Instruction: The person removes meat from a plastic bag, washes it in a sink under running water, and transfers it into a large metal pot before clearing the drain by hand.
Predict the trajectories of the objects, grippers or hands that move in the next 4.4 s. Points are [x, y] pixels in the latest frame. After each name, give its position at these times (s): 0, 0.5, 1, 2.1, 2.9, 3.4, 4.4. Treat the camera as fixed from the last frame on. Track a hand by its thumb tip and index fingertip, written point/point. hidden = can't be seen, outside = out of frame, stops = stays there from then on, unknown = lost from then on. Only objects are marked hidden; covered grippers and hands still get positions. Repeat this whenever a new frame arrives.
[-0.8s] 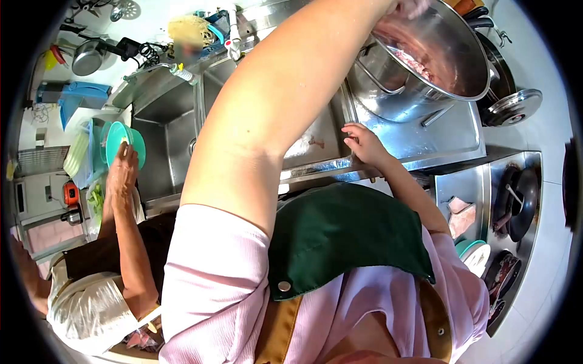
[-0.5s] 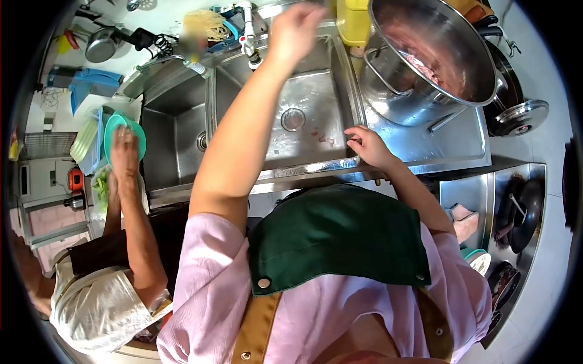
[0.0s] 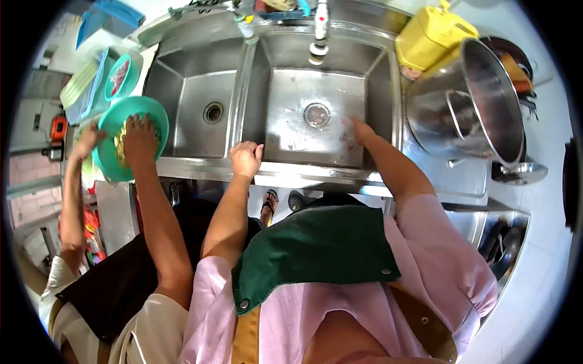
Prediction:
small pink meat scraps: [347, 139] [332, 140] [315, 140] hidden hidden hidden hidden
left hand: [261, 146]/[255, 150] [258, 143]/[255, 146] [257, 145]/[255, 147] [258, 146]/[256, 149] [254, 147]/[252, 148] [255, 147]/[251, 149] [267, 137]/[265, 137]
right hand: [345, 135]/[344, 122] [341, 145]/[342, 143] [318, 137]/[316, 136] [483, 80]/[487, 70] [313, 124]/[311, 119] [313, 126]/[313, 122] [321, 125]/[321, 124]

